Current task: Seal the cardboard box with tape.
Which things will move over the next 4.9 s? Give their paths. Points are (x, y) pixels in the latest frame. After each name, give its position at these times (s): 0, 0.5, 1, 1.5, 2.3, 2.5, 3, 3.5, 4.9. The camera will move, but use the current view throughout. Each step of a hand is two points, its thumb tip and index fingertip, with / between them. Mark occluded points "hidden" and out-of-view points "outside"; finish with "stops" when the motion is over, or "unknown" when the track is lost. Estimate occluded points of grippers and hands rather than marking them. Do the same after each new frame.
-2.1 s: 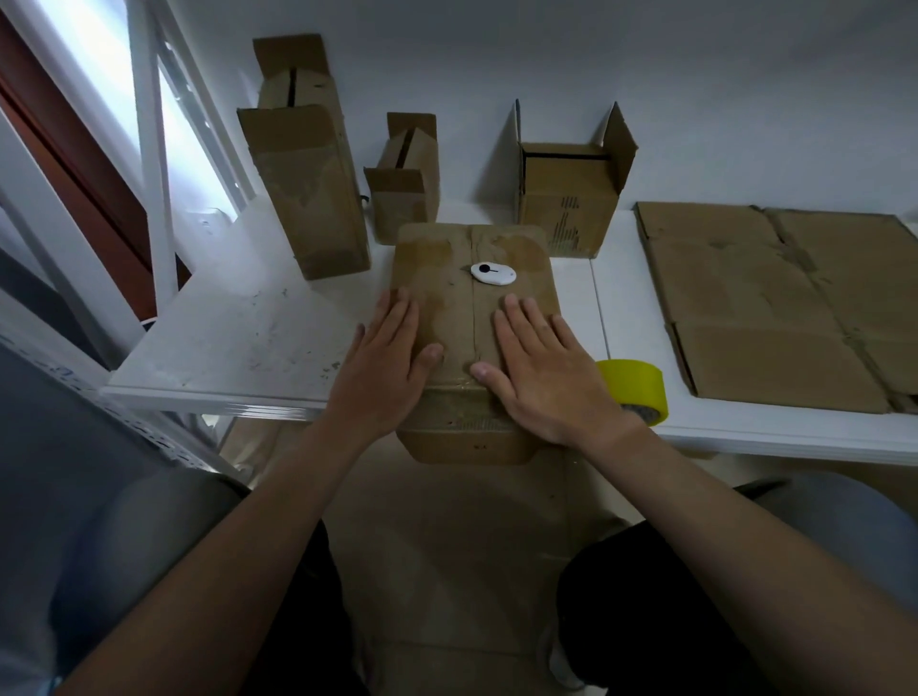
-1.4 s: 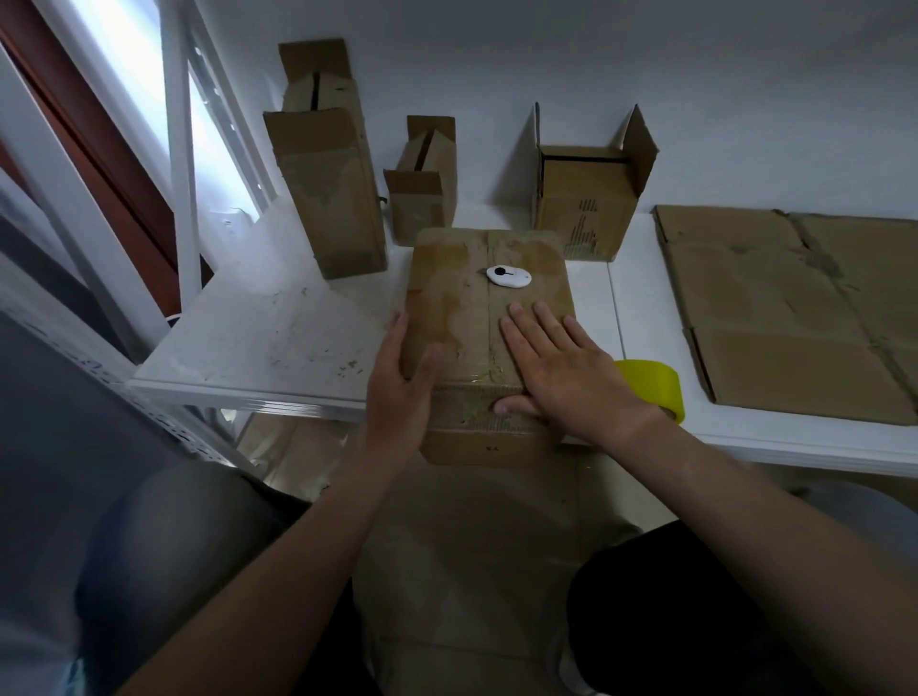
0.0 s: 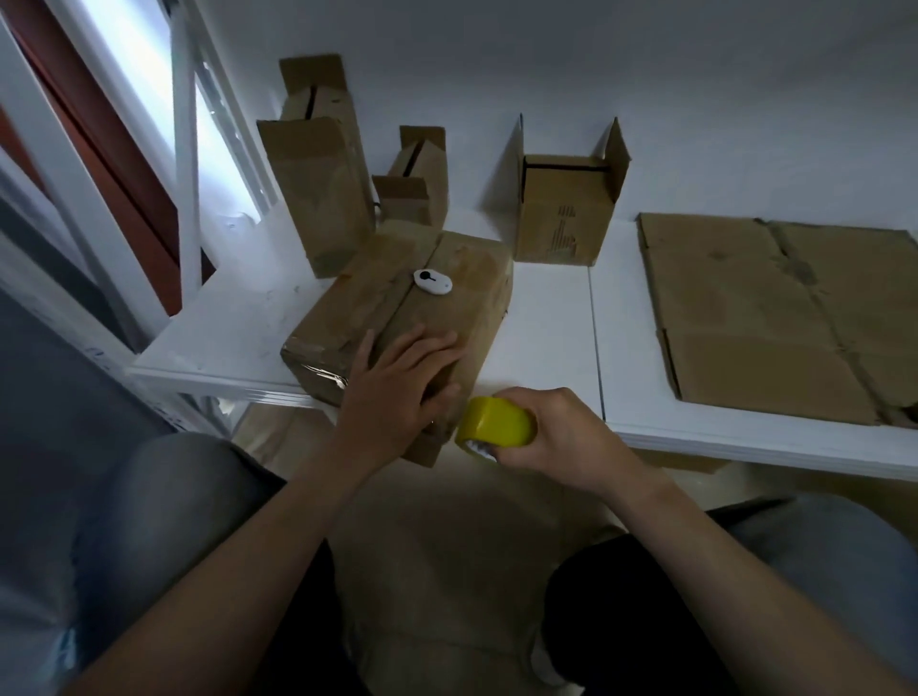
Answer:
medium cardboard box with rounded flaps: (402, 327) (402, 326) (400, 323) (394, 313) (460, 307) (466, 296) (468, 298) (468, 298) (485, 299)
yellow tape roll: (495, 426) (484, 410) (482, 408) (473, 392) (412, 410) (406, 399) (411, 398) (408, 402) (334, 404)
small white oval cutter: (433, 281) (433, 281) (433, 281) (432, 246) (463, 270) (395, 279) (385, 330) (385, 343) (471, 279)
left hand: (454, 380)/(458, 349) (459, 386)/(458, 336) (448, 367)/(460, 332) (443, 361)/(441, 330) (417, 354)/(425, 307) (419, 340)/(361, 289) (425, 371)/(408, 373) (424, 369)/(417, 366) (371, 378)/(345, 361)
right hand: (483, 453)/(480, 413) (473, 443)/(481, 398) (488, 335)/(483, 324) (430, 266)/(449, 266) (496, 283)/(502, 280) (438, 301)/(428, 278) (421, 344)/(409, 333) (414, 352)/(396, 345) (389, 333)/(409, 322)

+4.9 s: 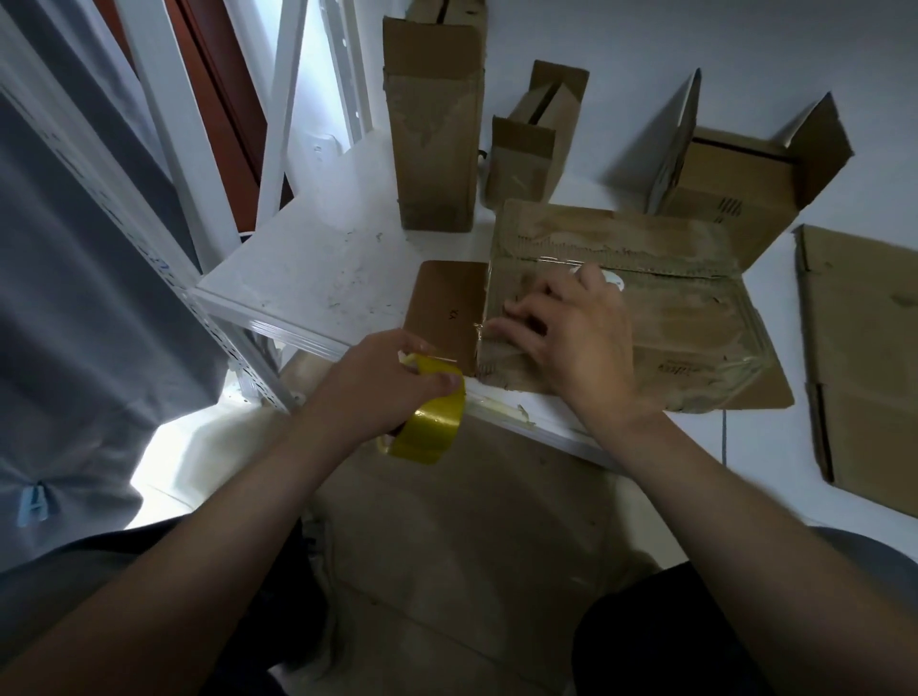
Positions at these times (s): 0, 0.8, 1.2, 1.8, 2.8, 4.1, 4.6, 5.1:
medium cardboard box with rounded flaps: (620, 304) (624, 302) (626, 297) (630, 289) stops
yellow tape roll: (425, 410) (441, 409) (463, 406) (555, 378) (593, 397) (572, 368) (411, 259) (374, 275)
small white oval cutter: (608, 280) (608, 280) (608, 280) (608, 280) (608, 280) (608, 280) (591, 269) (660, 274)
left hand: (459, 371)/(431, 342) (471, 372)/(445, 340) (497, 367)/(472, 340) (597, 361)/(602, 301) (624, 333)/(608, 329) (608, 326)/(583, 285) (436, 233)/(394, 193) (429, 281)/(426, 232)
right hand: (491, 322)/(515, 311) (484, 311)/(509, 310) (517, 332)/(527, 318) (591, 322)/(588, 325) (638, 326)/(636, 334) (606, 308)/(642, 316) (595, 277)/(591, 259) (649, 278)/(656, 268)

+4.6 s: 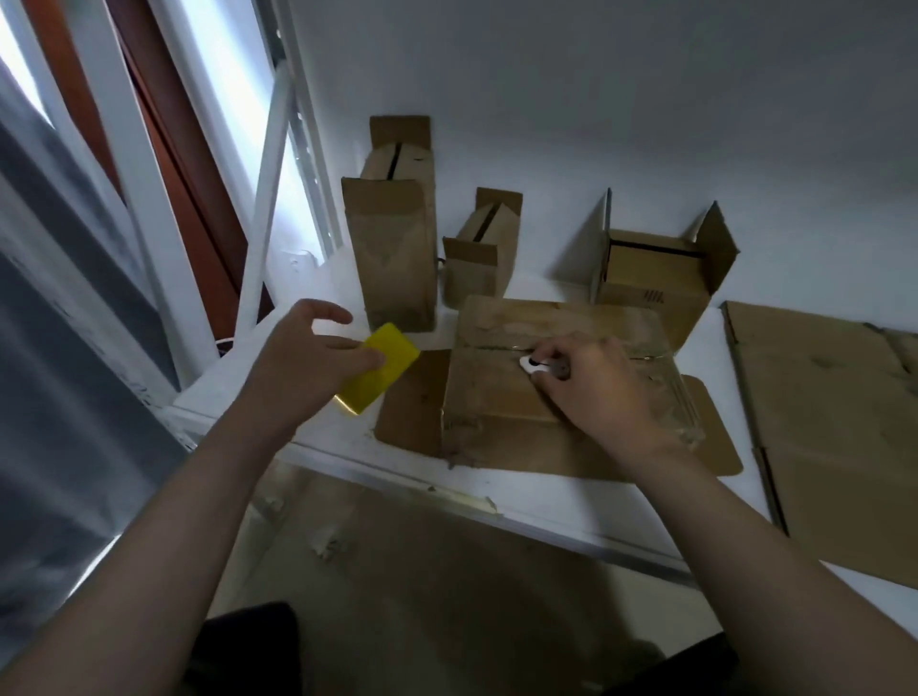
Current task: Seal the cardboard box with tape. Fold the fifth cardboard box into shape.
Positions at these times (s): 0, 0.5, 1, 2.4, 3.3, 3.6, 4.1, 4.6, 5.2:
medium cardboard box with rounded flaps: (559, 387) (559, 387) (574, 385) (567, 460) (568, 429) (571, 387) (579, 369) (618, 355) (598, 291)
yellow tape roll: (373, 369) (341, 381) (363, 396) stops
small white oval cutter: (535, 364) (592, 365) hidden hidden hidden (754, 476) stops
small open cardboard box with printed side: (657, 276) (657, 276) (657, 276) (657, 276) (657, 276) (666, 279) (655, 283) (750, 316) (753, 287)
left hand: (389, 350)/(352, 318) (391, 385)/(387, 342) (496, 362)/(458, 325) (533, 453)/(510, 408) (533, 508)/(529, 417) (518, 459)/(552, 388) (522, 441)/(560, 384) (570, 432)/(603, 364) (573, 312)/(585, 279)
right hand: (539, 372)/(534, 356) (584, 370)/(589, 361) (726, 391)/(723, 386) (746, 480)/(788, 448) (660, 428)/(667, 428) (669, 336)/(663, 323) (656, 311)/(645, 300) (748, 335)/(728, 325) (703, 349)/(706, 296)

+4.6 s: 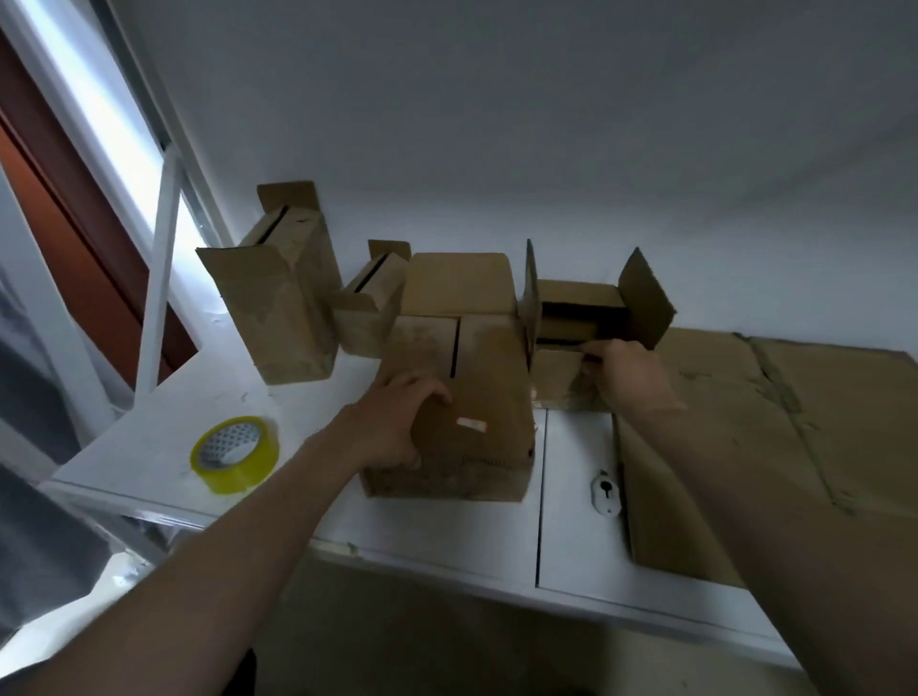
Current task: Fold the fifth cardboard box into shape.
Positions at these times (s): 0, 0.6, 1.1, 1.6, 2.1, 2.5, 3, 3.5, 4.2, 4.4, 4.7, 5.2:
medium cardboard box with rounded flaps: (452, 390) (457, 331) stops
small open cardboard box with printed side: (581, 342) (572, 319) (603, 326) stops
large cardboard box with shipping label: (789, 438) (789, 438) (816, 462) (823, 459) (851, 451) (901, 427) (865, 410) (841, 410) (801, 414) (783, 417) (769, 405) (778, 401)
left hand: (415, 469)/(448, 399) (436, 351)/(447, 319) (724, 543)/(729, 496) (781, 545)/(801, 510) (823, 406)/(792, 420) (788, 315)/(774, 359) (709, 290)/(713, 335) (715, 339)/(719, 363) (802, 384)/(774, 342) (815, 376)/(751, 354) outside/(860, 368) (812, 414)/(730, 383)
right hand: (590, 359)/(577, 350) (563, 374)/(561, 325) (816, 566)/(795, 533) (896, 493)/(875, 475) outside outside outside outside outside outside outside outside

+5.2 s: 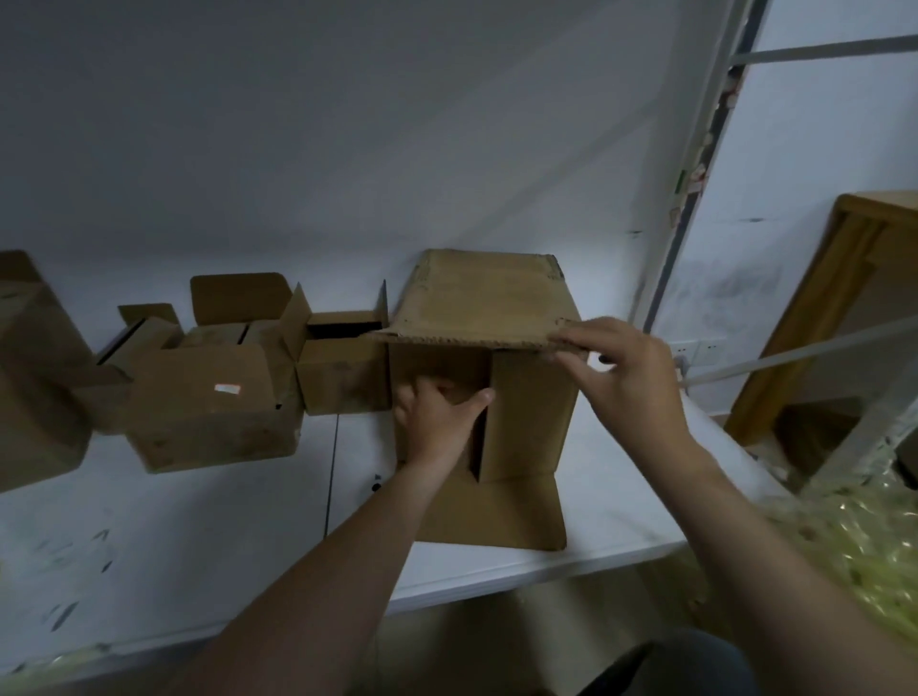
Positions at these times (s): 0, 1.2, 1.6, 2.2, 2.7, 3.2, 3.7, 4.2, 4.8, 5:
large cardboard box with shipping label: (485, 387) (475, 391) (484, 392) (498, 379) (498, 372) (501, 357) (523, 368) (439, 406) (18, 594) (2, 542)
left hand: (491, 392)/(447, 381) (399, 383)/(377, 341) (403, 372)/(379, 336) (421, 387)/(364, 378) (424, 429)/(396, 448) (440, 405)/(401, 378) (430, 302)/(431, 294) (112, 225)/(290, 270) outside outside
right hand: (551, 353)/(552, 336) (534, 407)/(525, 385) (539, 391)/(589, 368) (543, 383)/(611, 357) (542, 380)/(593, 358) (553, 382)/(585, 361) (626, 343)/(642, 318) (651, 276)/(571, 286) (175, 444)/(237, 384) (131, 405)/(201, 356)

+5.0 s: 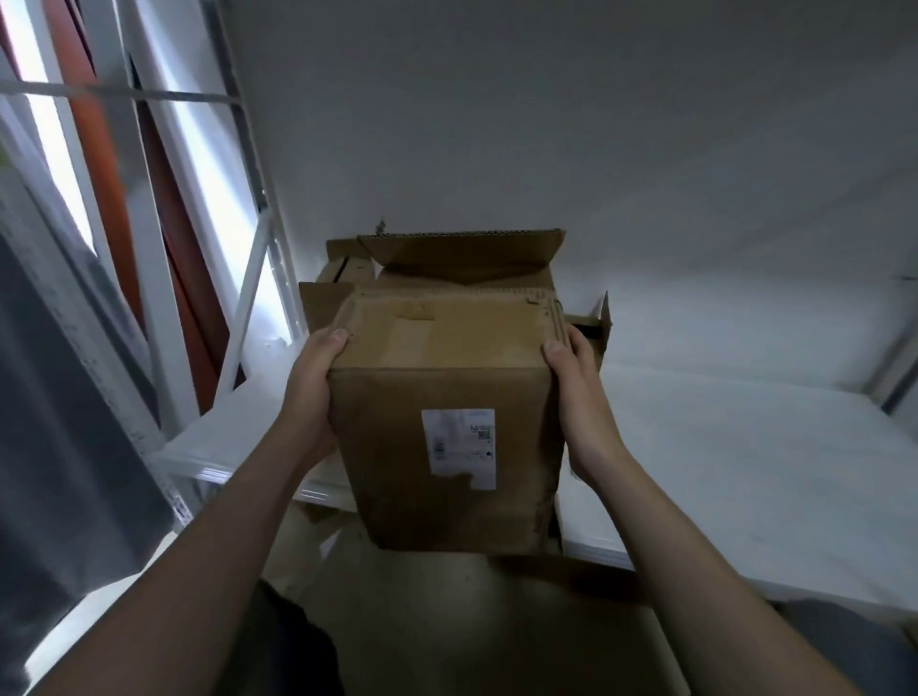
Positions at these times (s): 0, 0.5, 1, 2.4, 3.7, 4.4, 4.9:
large cardboard box with shipping label: (449, 395) (454, 405) (488, 403) (443, 474) (433, 481) (424, 422) (421, 458)
left hand: (346, 331)/(359, 330) (349, 371)/(358, 355) (388, 361)/(395, 352) (347, 407)/(355, 395) (345, 418)/(346, 393) (335, 385)/(337, 356) (362, 351)/(361, 335)
right hand: (552, 331)/(556, 315) (556, 396)/(565, 367) (584, 369)/(594, 343) (539, 422)/(545, 413) (449, 437)/(482, 398) (435, 406)/(472, 360) (436, 364)/(462, 348)

